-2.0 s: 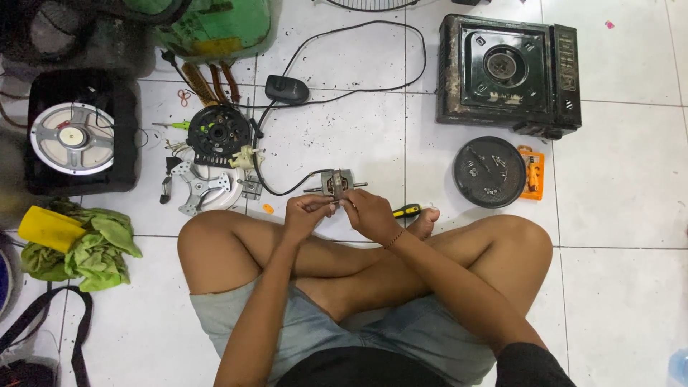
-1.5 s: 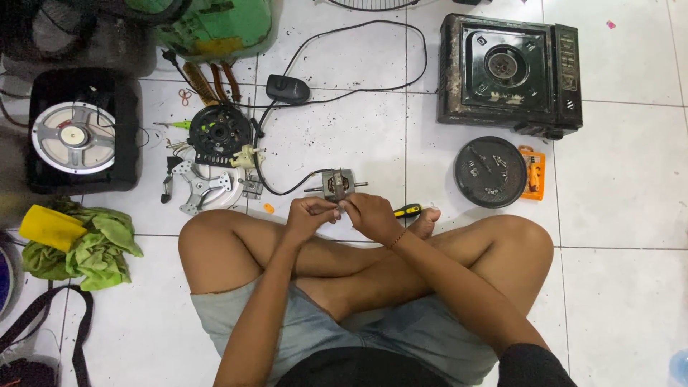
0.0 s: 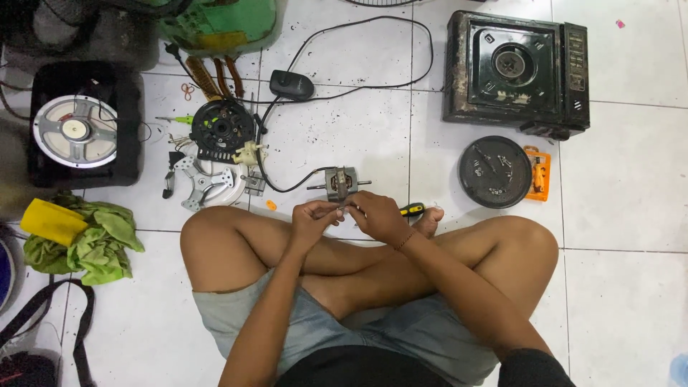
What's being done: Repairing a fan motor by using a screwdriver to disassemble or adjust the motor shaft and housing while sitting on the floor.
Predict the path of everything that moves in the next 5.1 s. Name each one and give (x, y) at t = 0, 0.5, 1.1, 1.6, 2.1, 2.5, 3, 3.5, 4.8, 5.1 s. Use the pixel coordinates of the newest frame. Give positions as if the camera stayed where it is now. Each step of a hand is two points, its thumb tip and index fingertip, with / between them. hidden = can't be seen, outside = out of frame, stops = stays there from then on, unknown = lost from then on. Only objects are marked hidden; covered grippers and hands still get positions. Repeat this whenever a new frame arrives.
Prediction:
left hand: (340, 214)/(338, 206) (342, 217)/(338, 207) (341, 216)/(336, 207) (342, 217)/(337, 206) (341, 217)/(337, 207) (341, 218)/(337, 208) (343, 218)/(339, 209) (348, 222)/(343, 205) (334, 212)/(330, 169) (336, 207)/(331, 172)
right hand: (348, 207)/(350, 205) (348, 202)/(354, 214) (349, 207)/(346, 201) (344, 213)/(345, 205) (351, 211)/(351, 208) (348, 212)/(351, 208) (354, 203)/(360, 214) (360, 210)/(356, 206) (343, 214)/(346, 166) (350, 214)/(349, 174)

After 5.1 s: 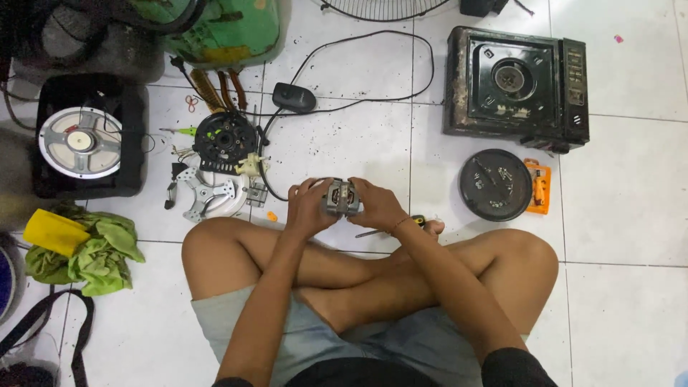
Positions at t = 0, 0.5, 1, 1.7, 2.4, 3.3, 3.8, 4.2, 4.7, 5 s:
motor housing with rotor shaft: (333, 198) (334, 197) (335, 200) (326, 197) (324, 200) (301, 187) (319, 196) (308, 193) (250, 140) (225, 135)
grey metal motor end cap: (354, 199) (356, 199) (363, 202) (378, 194) hidden (390, 190) stops
brown stator coil: (343, 197) (345, 197) (347, 200) (333, 195) (362, 191) (357, 179) stops
black power cord with switch: (294, 98) (294, 98) (294, 98) (294, 98) (294, 98) (294, 98) (294, 98) (294, 98) (297, 100) (300, 85)
left hand: (338, 214)/(333, 179) (335, 219)/(330, 181) (340, 220)/(333, 182) (333, 217)/(317, 179) (333, 220)/(318, 182) (291, 179)/(301, 178) (318, 197)/(323, 188) (307, 198)/(308, 181) (265, 152)/(249, 126) (242, 153)/(210, 122)
right hand: (352, 220)/(352, 181) (356, 220)/(353, 182) (362, 225)/(359, 184) (388, 212)/(380, 175) (366, 208)/(362, 175) (359, 197)/(361, 160) (345, 199)/(346, 170) (337, 196)/(329, 187) (311, 201)/(310, 194) (310, 178)/(304, 177)

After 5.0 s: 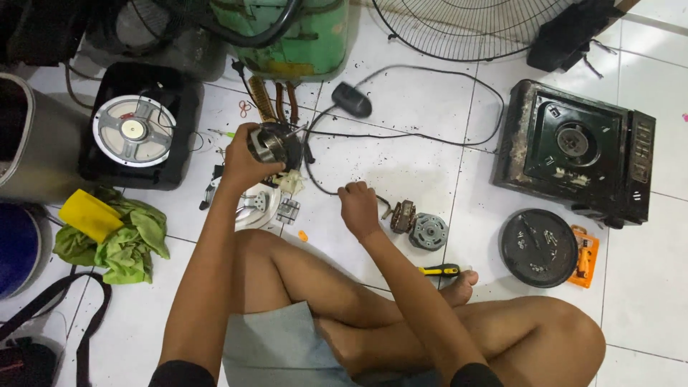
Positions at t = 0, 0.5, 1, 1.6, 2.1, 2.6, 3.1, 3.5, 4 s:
motor housing with rotor shaft: (273, 145) (221, 181) (241, 196) (242, 196) (239, 190) (235, 182) (247, 190) (309, 200) (307, 198)
grey metal motor end cap: (429, 231) (429, 231) (429, 231) (429, 231) (429, 231) (417, 218) (405, 205) (349, 171) (317, 157)
brown stator coil: (403, 216) (405, 207) (366, 211) (353, 174) (321, 136) (317, 125) stops
black power cord with switch: (351, 101) (346, 85) stops
left hand: (286, 164)/(259, 128) (217, 172)/(208, 174) (243, 181)/(234, 183) (245, 184)/(233, 184) (245, 182)/(228, 184) (238, 166)/(230, 170) (273, 195)/(230, 187) (324, 208)/(299, 195) (324, 209)/(295, 190)
right hand: (345, 196)/(340, 193) (389, 206)/(415, 209) (360, 211)/(373, 209) (358, 175)/(358, 172) (328, 132)/(334, 126) (383, 193)/(402, 179) (395, 218)/(421, 195) (346, 186)/(364, 153) (324, 167)/(317, 142)

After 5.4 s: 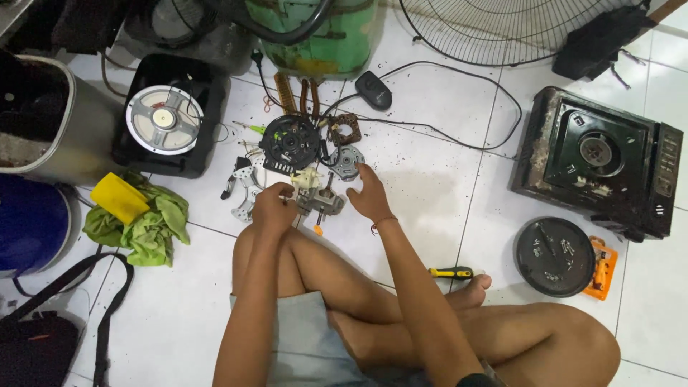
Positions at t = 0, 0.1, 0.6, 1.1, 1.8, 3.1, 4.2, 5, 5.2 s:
round black mesh cover holding screws: (555, 257) (555, 257) (555, 257) (555, 257) (555, 257) (557, 252) (459, 206) (307, 154) (299, 150)
left hand: (289, 204)/(292, 192) (284, 201)/(288, 190) (346, 232)/(341, 219) (346, 242)/(342, 239) (350, 245)/(340, 235) (356, 247)/(343, 237) (401, 209)/(393, 199) (274, 174)/(272, 171) (269, 170)/(267, 170)
right hand: (350, 187)/(355, 162) (350, 185)/(354, 162) (355, 189)/(357, 172) (341, 205)/(339, 187) (490, 245)/(492, 233) (555, 283)/(556, 285) (493, 223)/(491, 220) (399, 176)/(401, 176) (424, 197)/(427, 192)

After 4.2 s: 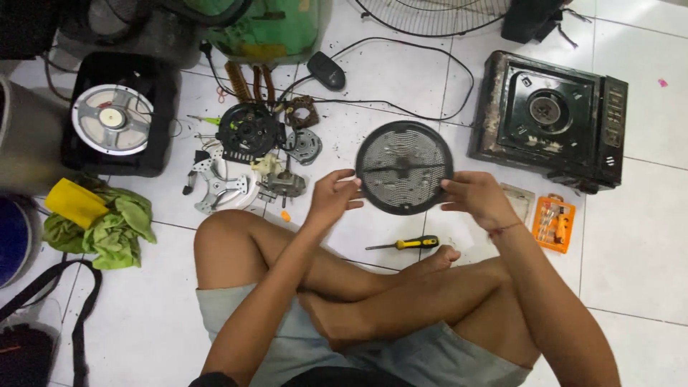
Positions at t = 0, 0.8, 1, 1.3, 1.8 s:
round black mesh cover holding screws: (404, 168) (263, 138) (256, 137) (251, 133) (250, 129)
left hand: (357, 181)/(351, 174) (233, 162)/(232, 160) (230, 160)/(228, 161) (228, 159)/(231, 159) (229, 154)/(231, 162)
right hand: (443, 184)/(443, 182) (349, 148)/(354, 149) (375, 165)/(380, 162) (396, 184)/(397, 183) (395, 213)/(399, 209)

